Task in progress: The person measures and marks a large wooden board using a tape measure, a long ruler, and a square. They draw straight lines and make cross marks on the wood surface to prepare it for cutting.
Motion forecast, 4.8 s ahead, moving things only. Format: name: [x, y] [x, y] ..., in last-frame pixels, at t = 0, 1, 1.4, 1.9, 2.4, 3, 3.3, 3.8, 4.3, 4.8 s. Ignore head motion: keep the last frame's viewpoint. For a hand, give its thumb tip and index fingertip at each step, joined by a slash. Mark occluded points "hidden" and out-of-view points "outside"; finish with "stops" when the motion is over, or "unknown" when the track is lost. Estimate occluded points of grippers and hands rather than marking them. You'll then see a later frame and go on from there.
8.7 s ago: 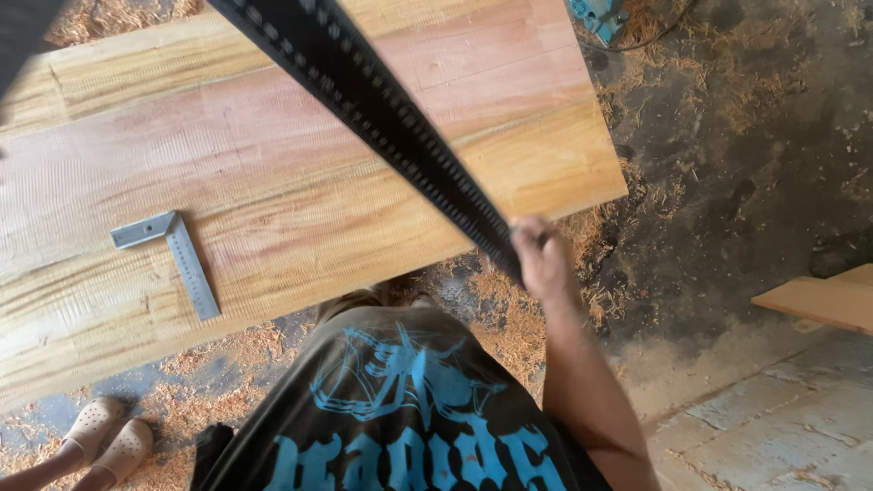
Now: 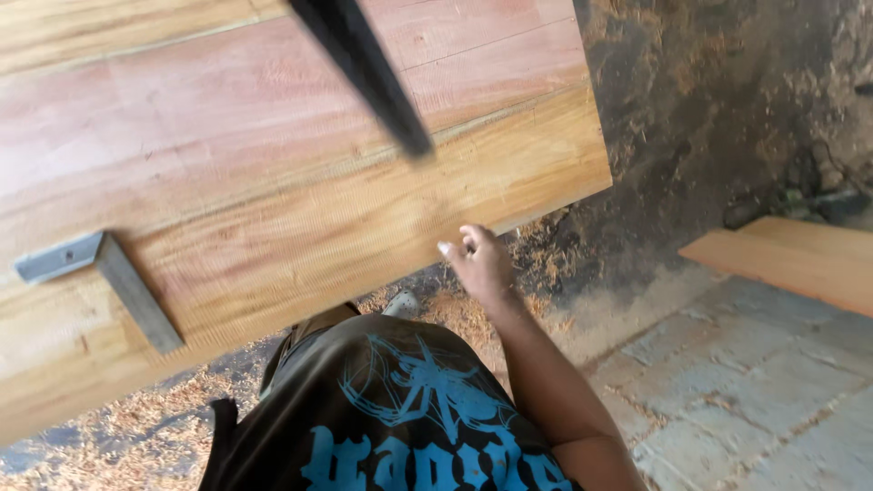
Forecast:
large black framing square: [348, 48] [407, 158] [405, 152] [410, 154] [411, 156] [405, 148] [405, 143] [419, 165] [410, 140] [412, 124]
silver pen with black end: [469, 245] [468, 311] [452, 300] [456, 296] [459, 295] [497, 212] [458, 119] [468, 198] [487, 160] [467, 176]
left hand: [62, 62]/outside [400, 349]/[420, 287] [393, 322]/[424, 262] [392, 322]/[418, 262] [403, 321]/[422, 262] [393, 318]/[413, 266] [396, 319]/[415, 268] [401, 315]/[423, 265] [403, 313]/[424, 262] [395, 325]/[421, 264]
right hand: [442, 247]/[461, 231] [455, 276]/[449, 280] [444, 250]/[436, 254] [447, 252]/[441, 254] [449, 251]/[443, 255] [509, 197]/[491, 205] [446, 107]/[444, 99] [460, 192]/[456, 192] [478, 154]/[471, 141] [461, 176]/[453, 166]

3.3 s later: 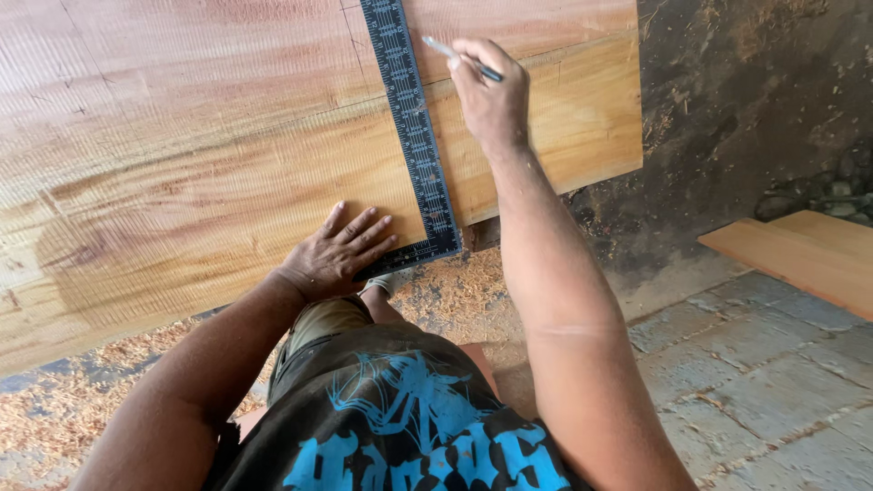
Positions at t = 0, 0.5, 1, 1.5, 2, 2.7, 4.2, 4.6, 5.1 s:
large black framing square: [400, 85] [414, 114] [404, 82] [409, 61] [402, 81] [287, 193] [284, 149] [279, 150] [237, 164]
silver pen with black end: [462, 59] [467, 162] [493, 116] [467, 135] [540, 473] [414, 354] hidden hidden hidden
left hand: [373, 290]/[401, 236] [379, 287]/[409, 234] [380, 287]/[410, 231] [371, 298]/[406, 233] [376, 262]/[401, 218] [330, 345]/[318, 321] [168, 201]/[67, 142] [152, 199]/[53, 153] [119, 225]/[18, 182]
right hand: [448, 41]/[447, 29] [458, 154]/[453, 153] [482, 107]/[476, 89] [459, 133]/[452, 120] [533, 474]/[522, 489] [395, 373]/[392, 331] [480, 139]/[523, 88] [473, 137]/[506, 88] [441, 143]/[476, 96]

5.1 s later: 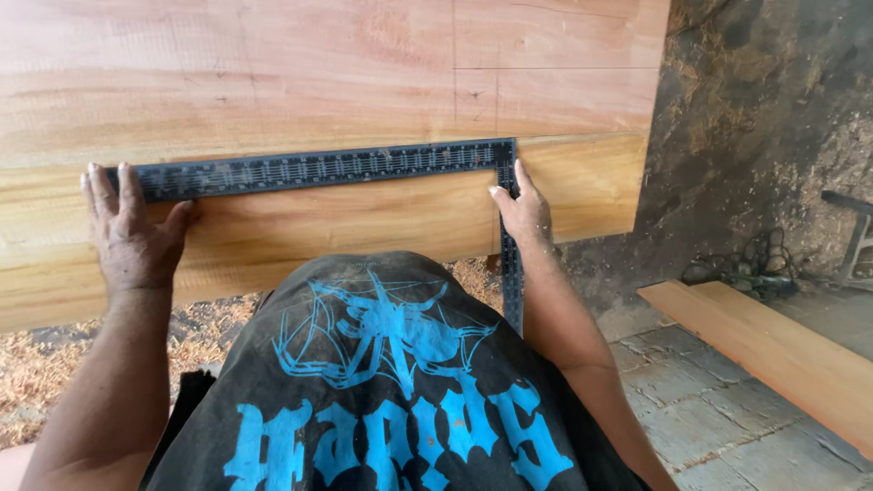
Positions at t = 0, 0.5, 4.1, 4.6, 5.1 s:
large black framing square: [321, 168] [306, 156] [314, 179] [312, 170] [305, 169]
silver pen with black end: hidden hidden [522, 183] [520, 184] [562, 182]
left hand: [201, 200]/[121, 144] [189, 183]/[88, 127] unknown
right hand: [488, 184]/[522, 152] [487, 166]/[519, 139] [501, 188]/[519, 180] [500, 188]/[520, 180] [567, 141]/[552, 151]

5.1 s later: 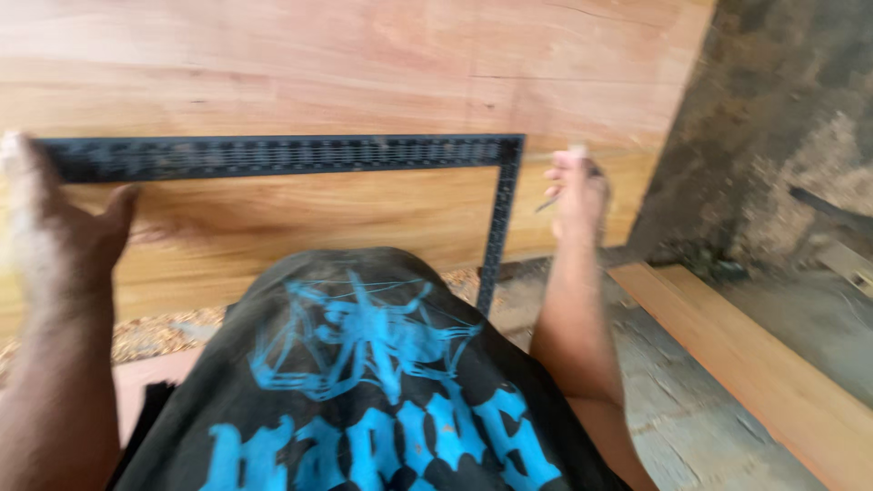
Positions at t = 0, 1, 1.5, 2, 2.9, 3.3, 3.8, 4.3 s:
large black framing square: [286, 154] [297, 139] [301, 140] [303, 141] [311, 138] [322, 135] [329, 138] [304, 140]
silver pen with black end: [565, 188] [429, 205] [342, 117] [539, 160] [524, 160] [528, 162] [531, 162] hidden
left hand: [152, 170]/[21, 100] [196, 24]/outside unknown
right hand: [578, 147]/[559, 152] [426, 195]/[409, 192] [327, 118]/[314, 106] [511, 146]/[542, 121] [499, 153]/[529, 130] [499, 154]/[527, 135] [503, 160]/[533, 140] [502, 149]/[532, 128]

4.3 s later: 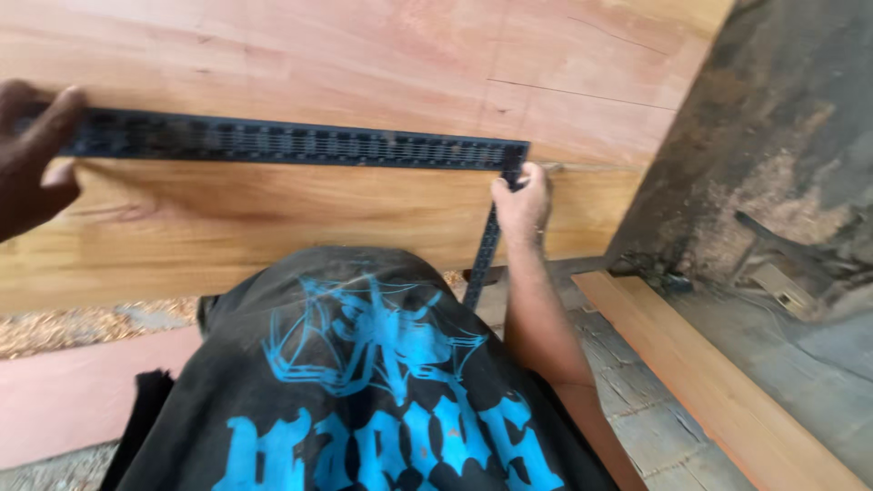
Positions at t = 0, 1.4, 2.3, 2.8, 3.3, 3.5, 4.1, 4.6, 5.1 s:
large black framing square: [300, 142] [321, 144] [272, 144] [278, 146] [270, 145] [270, 144] [277, 144] [285, 152] [300, 153]
silver pen with black end: hidden [517, 186] [572, 199] [315, 127] [232, 106] [212, 104] [232, 115] [425, 147] [519, 150]
left hand: [119, 145]/[132, 46] [73, 154]/[92, 58] [212, 204]/[214, 164] [265, 211]/[255, 149] [263, 208]/[256, 142] [265, 205]/[256, 140] [268, 198]/[263, 130] [275, 203]/[264, 146] [272, 198]/[254, 140]
right hand: [494, 168]/[525, 150] [491, 179]/[519, 164] [553, 168]/[544, 162] [298, 127]/[290, 123] [199, 110]/[196, 97] [178, 110]/[176, 102] [217, 120]/[212, 116] [415, 147]/[412, 141] [505, 150]/[503, 143]

